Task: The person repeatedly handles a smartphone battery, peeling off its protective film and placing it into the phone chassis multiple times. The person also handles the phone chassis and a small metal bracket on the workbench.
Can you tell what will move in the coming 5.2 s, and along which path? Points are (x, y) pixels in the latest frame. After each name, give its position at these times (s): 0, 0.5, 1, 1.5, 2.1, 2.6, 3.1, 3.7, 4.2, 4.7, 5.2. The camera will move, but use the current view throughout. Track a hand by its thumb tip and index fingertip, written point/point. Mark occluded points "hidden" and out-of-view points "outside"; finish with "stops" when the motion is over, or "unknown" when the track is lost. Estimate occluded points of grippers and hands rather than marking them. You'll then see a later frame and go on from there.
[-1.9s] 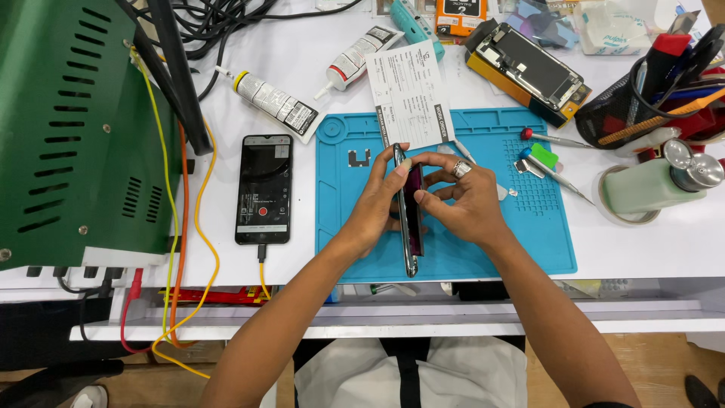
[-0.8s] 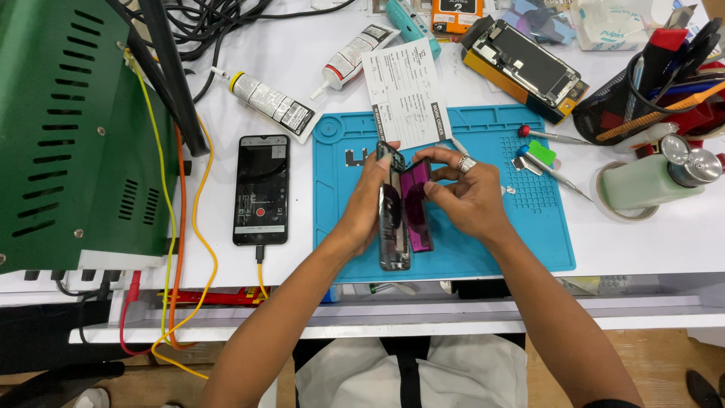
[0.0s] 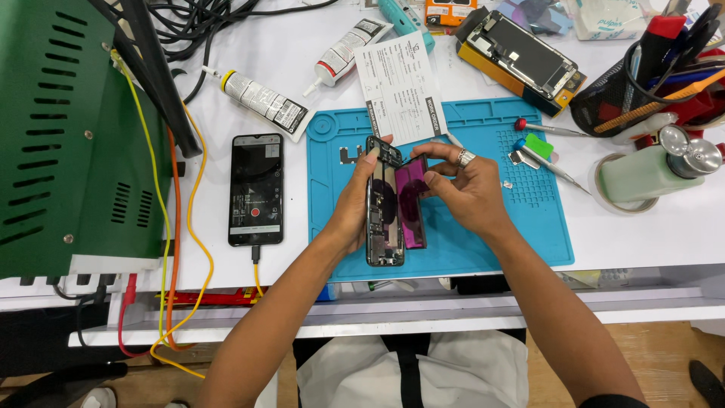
opened phone chassis: (384, 203) (382, 204) (389, 205) (386, 208) (383, 214) (384, 227) (387, 229) (386, 230) (405, 225) stops
magenta L-shaped battery: (412, 202) (422, 199) (424, 193) (458, 185) (478, 101) (453, 84) stops
black L-shaped battery with blue print: (534, 15) (534, 15) (534, 15) (534, 15) (534, 15) (534, 15) outside outside outside (499, 24) (384, 148)
clear plastic sleeve: hidden hidden hidden hidden hidden hidden outside outside outside (501, 28) (393, 141)
left hand: (377, 150)/(394, 134) (368, 148)/(394, 128) (372, 152)/(387, 125) (359, 157)/(406, 127) (389, 167)/(377, 160) (407, 191)/(404, 160) (407, 185)/(401, 162) (409, 214)/(414, 167) (434, 231)/(441, 168) (431, 259)/(448, 189) (393, 124)/(384, 92)
right hand: (425, 171)/(417, 150) (440, 167)/(431, 144) (426, 168)/(432, 135) (456, 150)/(446, 125) (475, 89)/(485, 73) (543, 17)/outside (533, 24)/outside outside outside (532, 11)/(544, 2) (432, 146)/(433, 130)

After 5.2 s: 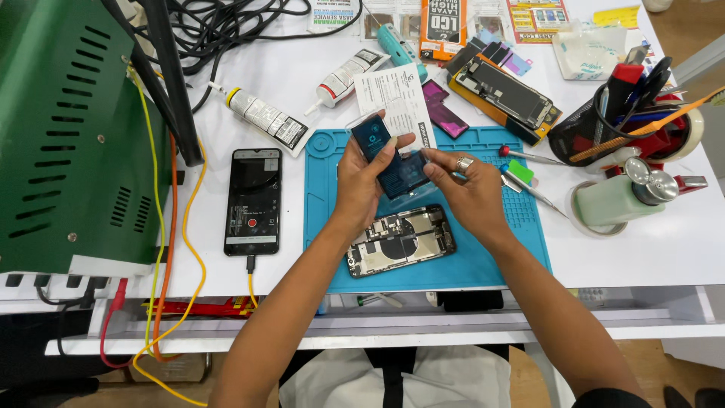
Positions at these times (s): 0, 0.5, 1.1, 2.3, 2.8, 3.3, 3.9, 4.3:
black L-shaped battery with blue print: (390, 160) (385, 164) (382, 164) (581, 123) (435, 213) (409, 248) (398, 254) (399, 252)
clear plastic sleeve: (391, 158) (387, 161) (382, 153) (520, 83) (495, 83) stops
left hand: (392, 142)/(384, 113) (394, 155)/(374, 119) (357, 148)/(368, 118) (513, 51)/(474, 20) (409, 208)/(419, 188) (377, 285)/(365, 223) (379, 281)/(378, 248) (382, 279)/(381, 256)
right hand: (426, 164)/(428, 150) (420, 174)/(429, 164) (393, 180)/(397, 149) (560, 119)/(560, 110) (434, 213)/(454, 125) (425, 229)/(420, 173) (417, 238)/(409, 200) (415, 238)/(407, 209)

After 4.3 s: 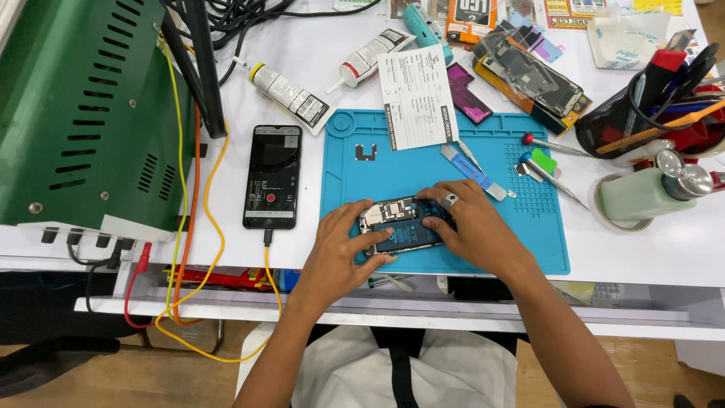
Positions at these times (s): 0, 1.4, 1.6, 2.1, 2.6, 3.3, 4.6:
black L-shaped battery with blue print: (409, 229) (420, 228) (419, 229) (419, 229) (417, 229) (425, 226) (400, 207)
left hand: (391, 258)/(391, 236) (395, 258)/(397, 231) (395, 257)/(396, 234) (396, 256)/(396, 234) (403, 259)/(397, 216) (412, 222)/(416, 216) (386, 210)/(382, 192)
right hand: (426, 219)/(420, 190) (435, 199)/(434, 194) (438, 203)/(435, 196) (434, 216)/(432, 200) (430, 211)/(430, 198) (430, 212)/(428, 194) (436, 222)/(434, 185)

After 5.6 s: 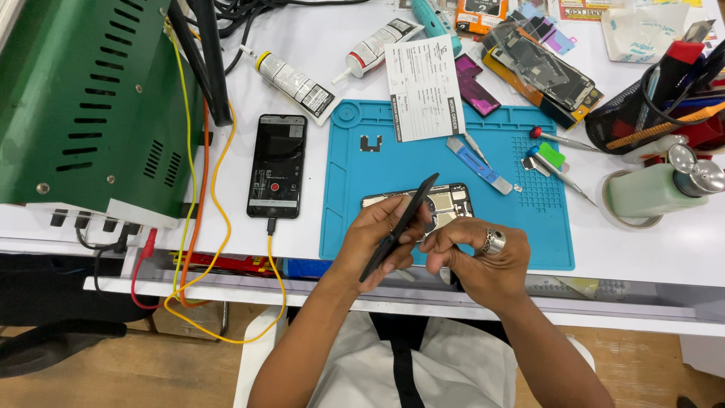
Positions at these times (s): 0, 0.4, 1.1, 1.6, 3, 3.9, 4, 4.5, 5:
black L-shaped battery with blue print: (400, 227) (418, 232) (419, 227) (418, 227) (426, 237) (426, 242) (424, 245) (417, 227) (427, 232)
left hand: (406, 203)/(425, 213) (390, 208)/(413, 207) (392, 224)/(401, 207) (387, 220)/(400, 205) (400, 228)/(413, 223) (397, 229)/(411, 227) (396, 227)/(408, 228) (392, 208)/(395, 196) (401, 213)/(400, 208)
right hand: (421, 256)/(436, 256) (449, 270)/(434, 251) (441, 249)/(440, 240) (441, 243)/(436, 238) (439, 256)/(443, 229) (443, 260)/(439, 229) (441, 264)/(438, 231) (469, 255)/(459, 221) (440, 291)/(470, 218)

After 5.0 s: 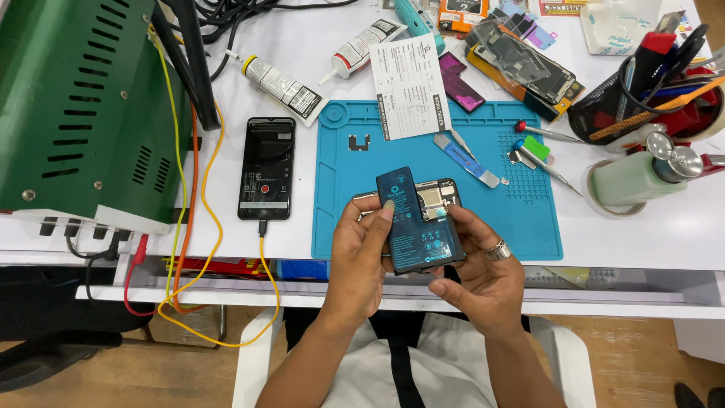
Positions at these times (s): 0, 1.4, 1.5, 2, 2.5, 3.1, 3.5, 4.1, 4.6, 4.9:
black L-shaped battery with blue print: (415, 226) (406, 212) (405, 212) (404, 216) (411, 216) stops
left hand: (388, 208)/(388, 204) (390, 239)/(386, 203) (392, 241)/(386, 205) (390, 238)/(387, 226) (390, 239)/(392, 225) (406, 236)/(411, 221) (406, 233)/(410, 220) (401, 236)/(405, 221) (395, 239)/(404, 224) (397, 240)/(403, 226)
right hand: (429, 283)/(456, 210) (438, 203)/(430, 177) (437, 202)/(431, 176) (435, 208)/(440, 183) (435, 229)/(438, 180) (443, 235)/(444, 191) (443, 229)/(446, 196) (439, 230)/(444, 171) (445, 223)/(442, 174) (444, 225)/(445, 175)

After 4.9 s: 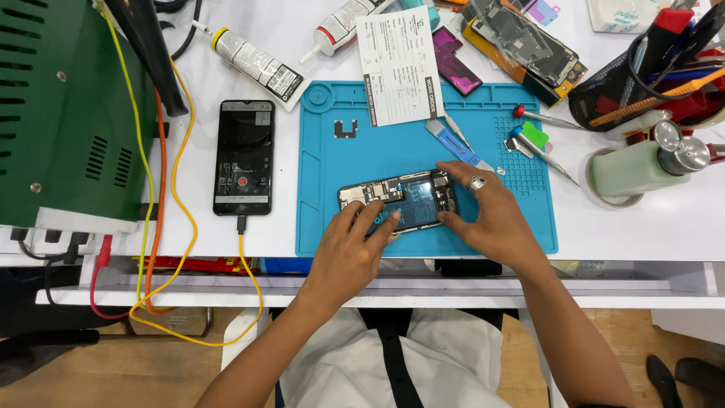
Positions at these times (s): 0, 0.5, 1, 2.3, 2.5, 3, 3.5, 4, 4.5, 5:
opened phone chassis: (398, 204) (402, 207) (408, 219) (405, 206) (403, 208) (400, 210) (392, 211) stops
black L-shaped battery with blue print: (406, 209) (411, 212) (413, 225) (410, 211) (410, 213) (398, 220) stops
left hand: (388, 234)/(395, 219) (394, 233)/(396, 203) (390, 244)/(397, 216) (404, 234)/(390, 178) (402, 240)/(392, 173) (406, 246)/(398, 195) (403, 241)/(400, 207) stops
right hand: (439, 218)/(440, 164) (464, 205)/(459, 166) (464, 220)/(472, 177) (441, 214)/(455, 169) (459, 210)/(449, 174) (411, 218)/(407, 207) (418, 207)/(411, 201) (420, 211)/(406, 207) (431, 207)/(406, 201) (434, 205)/(404, 200)

